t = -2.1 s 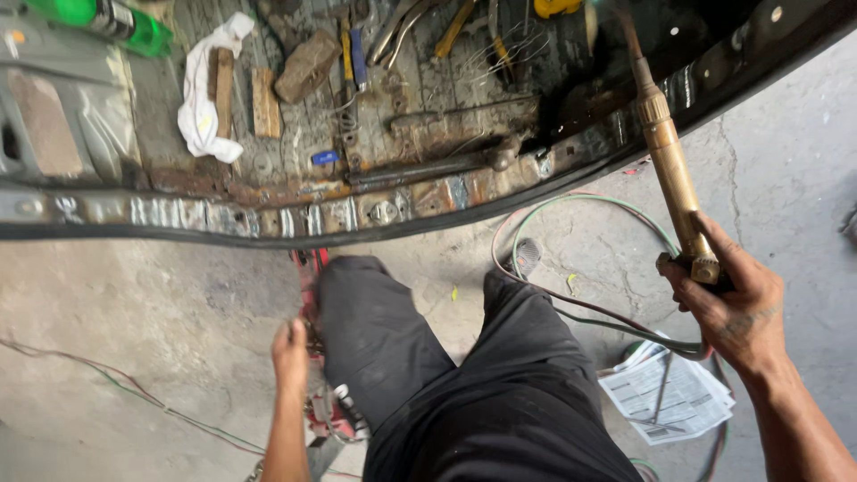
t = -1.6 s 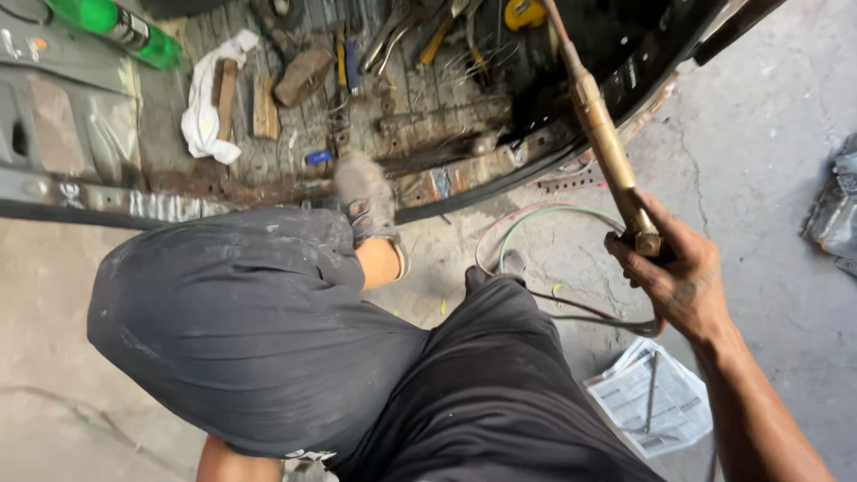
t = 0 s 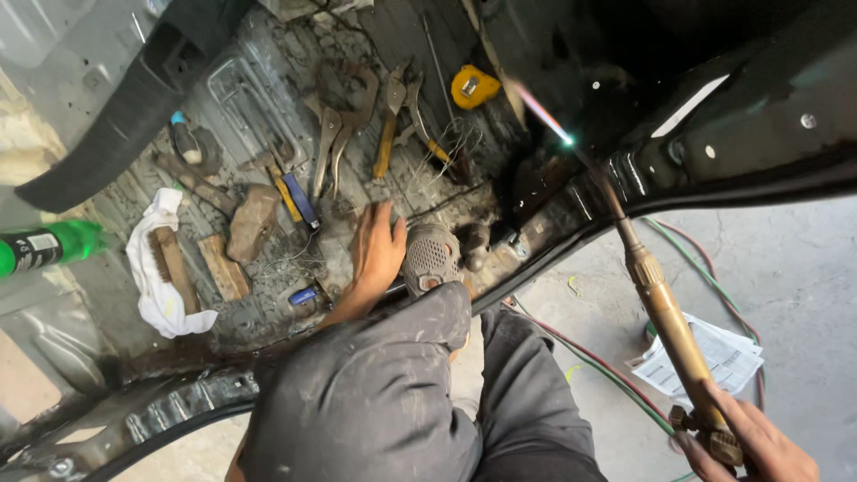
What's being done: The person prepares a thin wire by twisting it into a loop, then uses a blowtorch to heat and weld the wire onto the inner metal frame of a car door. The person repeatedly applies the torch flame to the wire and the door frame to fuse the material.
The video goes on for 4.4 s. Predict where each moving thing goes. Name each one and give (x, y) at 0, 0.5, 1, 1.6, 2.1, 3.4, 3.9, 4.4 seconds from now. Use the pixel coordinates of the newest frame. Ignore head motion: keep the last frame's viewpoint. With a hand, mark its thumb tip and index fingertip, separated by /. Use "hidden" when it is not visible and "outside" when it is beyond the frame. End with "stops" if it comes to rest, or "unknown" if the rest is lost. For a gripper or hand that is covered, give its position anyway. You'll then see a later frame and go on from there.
brass gas welding torch: (660, 305) (668, 283) (677, 259) (639, 301) (645, 290) hidden hidden (627, 261)
bundle of looped thin wire: (453, 147) (453, 147) (460, 145) (468, 143) (403, 84) (420, 89) stops
left hand: (401, 221)/(392, 201) (382, 250)/(379, 234) (302, 211)/(301, 213) (455, 201)/(477, 187) (380, 144)/(410, 115) (309, 218)/(296, 204) (298, 196)/(295, 205) (290, 199)/(280, 192)

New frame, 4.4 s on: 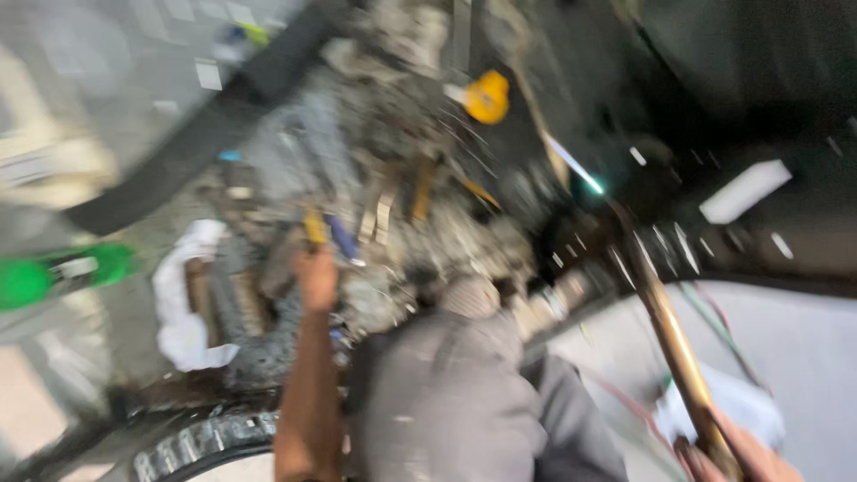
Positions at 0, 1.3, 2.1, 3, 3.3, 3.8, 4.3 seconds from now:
brass gas welding torch: (669, 335) (615, 396) (614, 402) (606, 396) stops
small hammer with yellow and black handle: (315, 233) (504, 272) (503, 282) (492, 265) (491, 273) (514, 276) (508, 279)
left hand: (328, 240)/(319, 233) (490, 273)/(496, 265) (483, 281)/(493, 274) (469, 270)/(477, 254) (485, 275)/(492, 259) (497, 278)/(504, 272) (492, 280)/(505, 270)
right hand: (692, 457)/(711, 405) outside/(641, 431) outside/(648, 450) outside/(638, 439) stops

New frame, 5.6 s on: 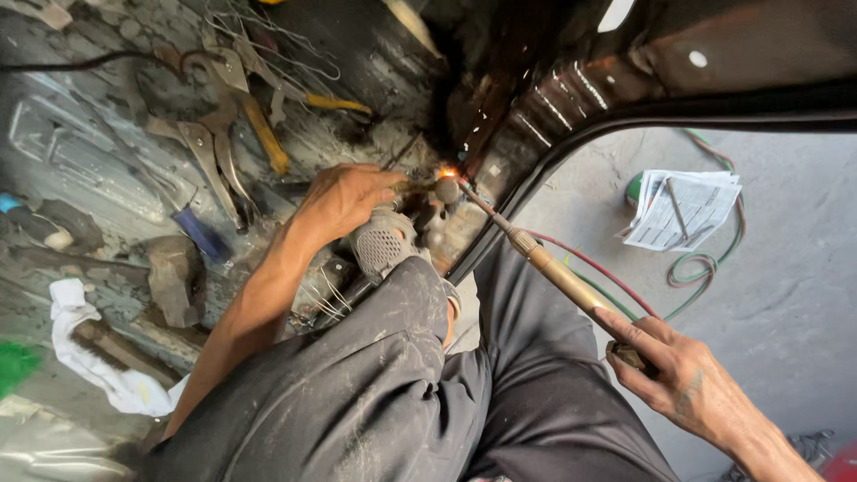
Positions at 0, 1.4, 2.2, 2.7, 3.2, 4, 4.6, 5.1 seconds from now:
brass gas welding torch: (552, 269) (598, 203) (588, 240) (553, 269) stops
small hammer with yellow and black handle: (399, 185) (238, 257) (218, 255) (201, 253) stops
bundle of looped thin wire: (284, 46) (284, 46) (284, 46) (264, 236) (346, 230) (360, 221) (368, 218) (370, 217)
left hand: (389, 199)/(399, 178) (247, 266)/(230, 252) (250, 83)/(244, 67) (308, 229)/(298, 216) (354, 256)/(340, 247) (365, 247)/(352, 240) (369, 246)/(359, 236) (372, 243)/(359, 238)
right hand: (613, 365)/(598, 304) (642, 313)/(649, 266) (638, 359)/(641, 301) (612, 373)/(601, 314) (602, 365)/(589, 306) (608, 361)/(591, 306) stops

